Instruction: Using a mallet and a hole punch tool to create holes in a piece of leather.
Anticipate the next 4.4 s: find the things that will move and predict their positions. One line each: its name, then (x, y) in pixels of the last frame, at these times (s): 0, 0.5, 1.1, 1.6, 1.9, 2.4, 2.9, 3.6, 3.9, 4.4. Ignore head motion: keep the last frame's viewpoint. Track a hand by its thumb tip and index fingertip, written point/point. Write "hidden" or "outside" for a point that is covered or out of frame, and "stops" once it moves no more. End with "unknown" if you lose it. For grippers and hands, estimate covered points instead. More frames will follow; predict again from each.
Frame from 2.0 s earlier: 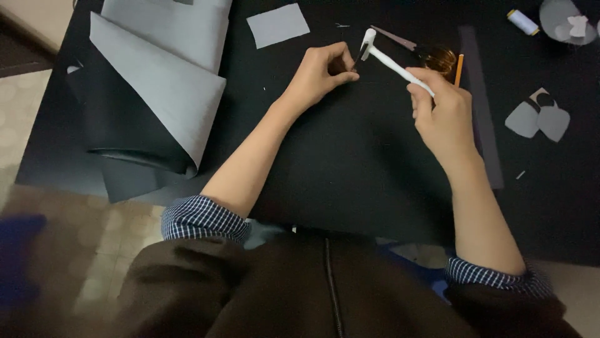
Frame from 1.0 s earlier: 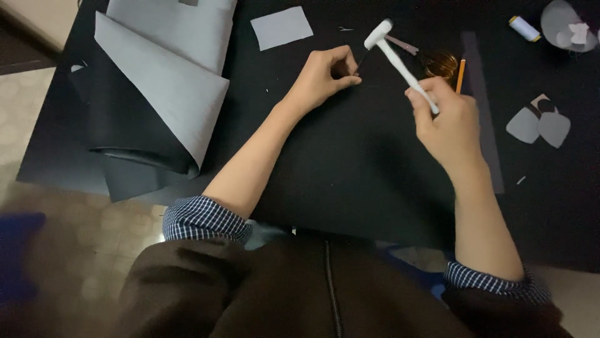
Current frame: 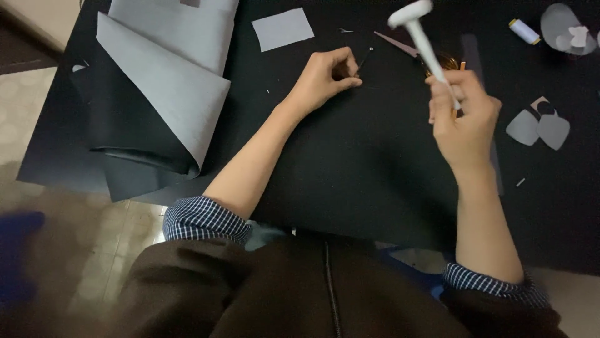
white mallet: (428, 53) (410, 59) (407, 59) (433, 46) (422, 51) (431, 49) (439, 47) (418, 53) (399, 63) (413, 55)
right hand: (436, 84)/(430, 81) (427, 87)/(420, 86) (422, 89)/(417, 87) (442, 82)/(436, 77) (435, 85)/(429, 80) (441, 82)/(436, 77) (448, 83)/(441, 78) (429, 86)/(425, 79) (412, 92)/(410, 87) (426, 88)/(421, 81)

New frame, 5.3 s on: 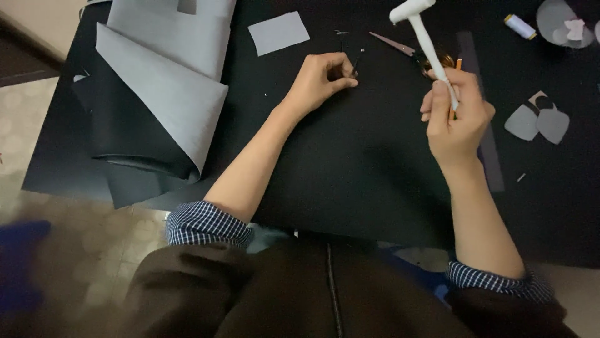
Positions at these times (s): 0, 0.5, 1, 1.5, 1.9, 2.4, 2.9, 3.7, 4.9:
white mallet: (427, 49) (429, 48) (399, 60) (411, 49) (412, 51) (405, 57) (394, 65) (420, 48) (414, 50)
right hand: (439, 83)/(434, 76) (439, 85)/(435, 81) (416, 89)/(414, 83) (427, 86)/(416, 86) (424, 83)/(423, 78) (422, 86)/(421, 83) (409, 93)/(406, 91) (416, 86)/(414, 81) (433, 78)/(419, 86)

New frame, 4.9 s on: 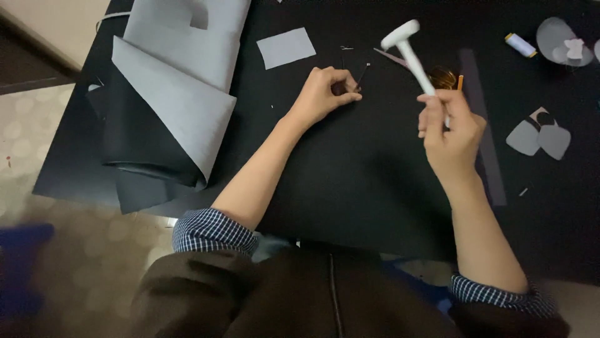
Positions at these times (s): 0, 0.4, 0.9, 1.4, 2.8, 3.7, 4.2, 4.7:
white mallet: (416, 68) (425, 63) (417, 67) (444, 115) (408, 123) (405, 112) stops
thin dark metal hole punch: (363, 77) (362, 78) (363, 79) (380, 93) (385, 110) (397, 106) (393, 108) (391, 103)
left hand: (361, 98)/(354, 89) (360, 98)/(355, 90) (361, 99)/(351, 96) (378, 117)/(368, 115) (377, 123)/(382, 111) (369, 119)/(383, 111) (370, 120)/(383, 110) (373, 109)/(381, 94)
right hand: (434, 94)/(421, 101) (436, 94)/(425, 100) (430, 100)/(420, 99) (459, 85)/(452, 91) (380, 112)/(387, 127) (392, 103)/(389, 108) (389, 107)/(386, 110) (383, 106)/(381, 113)

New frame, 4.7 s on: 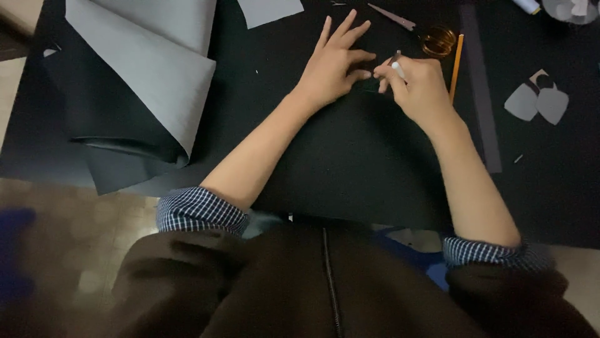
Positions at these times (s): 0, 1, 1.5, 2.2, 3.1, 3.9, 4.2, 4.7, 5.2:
white mallet: (401, 74) (442, 70) outside (400, 27) (402, 27) (400, 30) (401, 29) (400, 32) (417, 17)
thin dark metal hole punch: (387, 65) (364, 44) (365, 41) (358, 34) (359, 33) (358, 36) stops
left hand: (367, 74)/(375, 56) (365, 67)/(355, 67) (363, 66)/(354, 67) (356, 61)/(350, 55) (356, 59)/(352, 54) (356, 61)/(350, 57) stops
right hand: (379, 69)/(376, 76) (471, 31)/(447, 31) (490, 21)/(473, 10) (420, 62)/(411, 70) (424, 66)/(418, 71) (420, 64)/(418, 72) (420, 65)/(419, 71) (420, 64)/(420, 71) (431, 59)/(428, 67)

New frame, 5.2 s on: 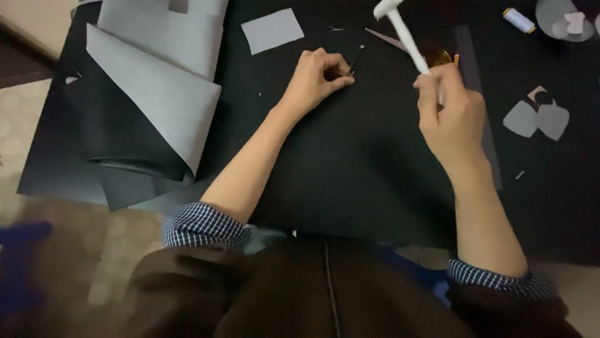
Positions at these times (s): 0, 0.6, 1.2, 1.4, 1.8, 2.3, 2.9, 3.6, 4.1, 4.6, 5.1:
white mallet: (408, 40) (393, 58) (400, 49) (393, 58) (430, 43) (438, 95) (404, 106) (397, 110) (400, 109) (406, 106) (403, 106)
thin dark metal hole punch: (356, 60) (356, 59) (355, 59) (355, 59) (357, 62) (387, 94) (382, 101) (378, 105) (381, 105) (387, 101) (391, 96)
left hand: (354, 80)/(349, 79) (352, 81)/(348, 77) (353, 81)/(348, 77) (353, 81)/(349, 76) (356, 86)/(348, 85) (380, 114)/(375, 111) (364, 101)/(375, 88) (368, 108)/(374, 95) stops
right hand: (423, 79)/(420, 86) (415, 86)/(410, 90) (420, 84)/(414, 89) (415, 85)/(409, 90) (447, 65)/(450, 54) (403, 86)/(413, 64) (381, 98)/(381, 99) (377, 102)/(377, 104) (383, 108)/(380, 111) (388, 99)/(381, 102) (385, 95)/(380, 103)

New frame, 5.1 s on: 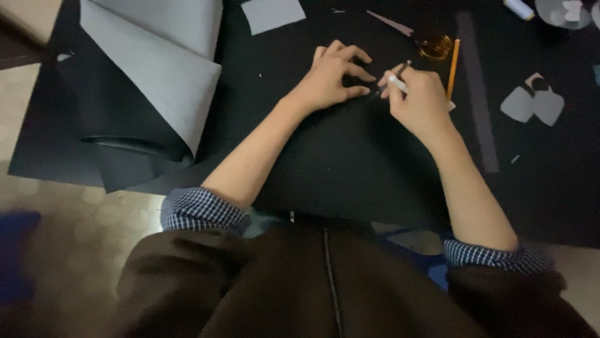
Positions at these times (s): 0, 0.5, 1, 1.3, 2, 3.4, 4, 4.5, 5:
white mallet: (405, 88) (419, 80) (410, 83) (407, 83) (410, 84) (440, 44) (389, 39) (399, 27) (389, 41)
thin dark metal hole punch: (393, 78) (406, 69) (399, 74) (395, 77) (391, 74) (358, 39) stops
left hand: (367, 92)/(373, 81) (369, 96)/(372, 83) (366, 94)/(372, 82) (366, 94)/(372, 83) (371, 72)/(378, 67) (358, 61)/(348, 60) stops
right hand: (387, 77)/(381, 86) (403, 62)/(396, 73) (392, 71)/(388, 79) (390, 76)/(386, 83) (383, 76)/(385, 91) (485, 32)/(462, 36) (402, 72)/(396, 76) (410, 65)/(404, 72) (406, 68)/(398, 79)

